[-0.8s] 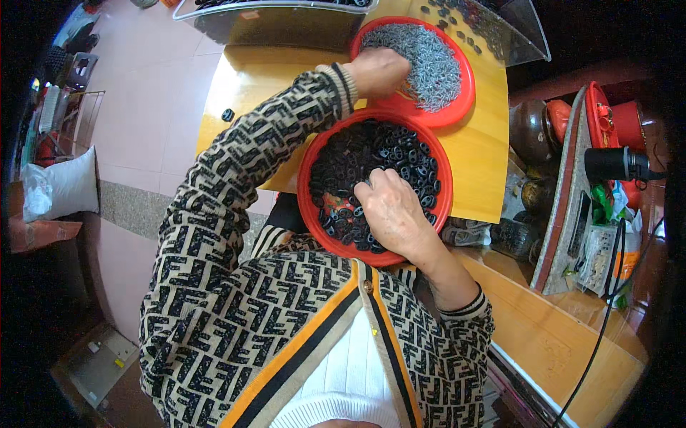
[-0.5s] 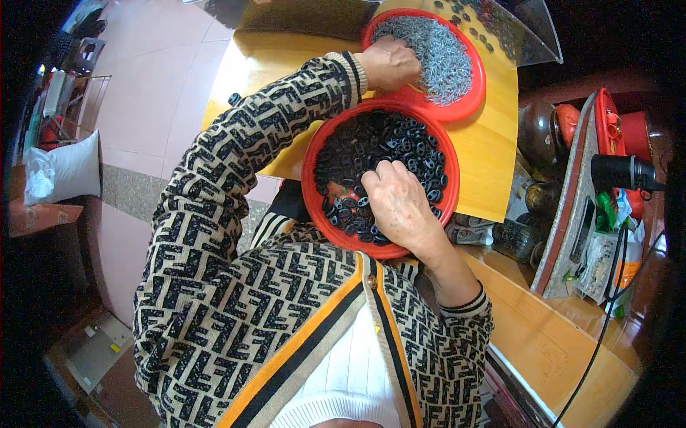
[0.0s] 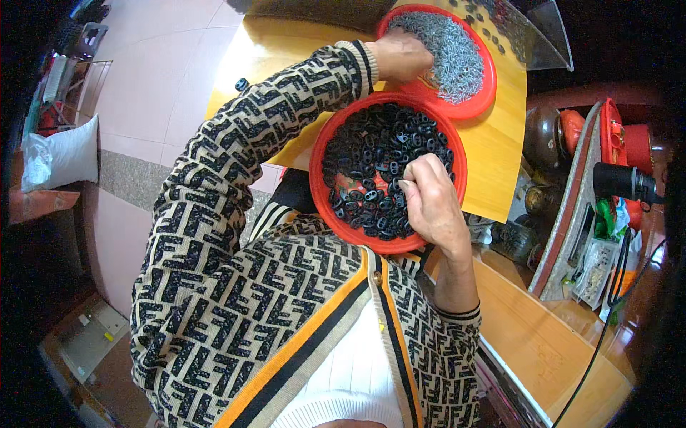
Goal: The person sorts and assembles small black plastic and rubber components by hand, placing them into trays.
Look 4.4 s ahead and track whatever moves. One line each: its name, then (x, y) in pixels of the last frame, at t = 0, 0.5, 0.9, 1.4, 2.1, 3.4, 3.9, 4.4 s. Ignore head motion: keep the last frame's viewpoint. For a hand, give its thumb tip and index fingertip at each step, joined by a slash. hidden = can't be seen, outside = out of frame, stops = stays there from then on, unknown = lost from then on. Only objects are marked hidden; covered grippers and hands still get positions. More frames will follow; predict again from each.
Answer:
small silver metal spring: hidden (429, 55) (418, 109) (432, 96) (439, 66) hidden hidden hidden
left hand: (411, 68)/(409, 64) (428, 54)/(424, 52) (412, 96)/(418, 89) (431, 92)/(427, 84) (440, 58)/(433, 55) (381, 186)/(380, 180) (373, 188)/(371, 179) (342, 148)/(340, 141)
right hand: (408, 186)/(411, 179) (412, 181)/(411, 173) (427, 151)/(427, 137) (434, 102)/(432, 105) (440, 67)/(439, 72) (453, 168)/(452, 167) (437, 182)/(436, 176) (440, 162)/(439, 156)

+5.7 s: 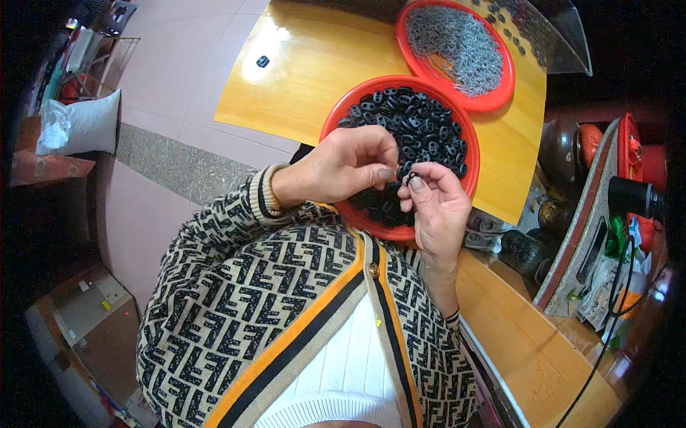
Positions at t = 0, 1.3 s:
left hand: (392, 175)/(391, 168) (395, 183)/(405, 165)

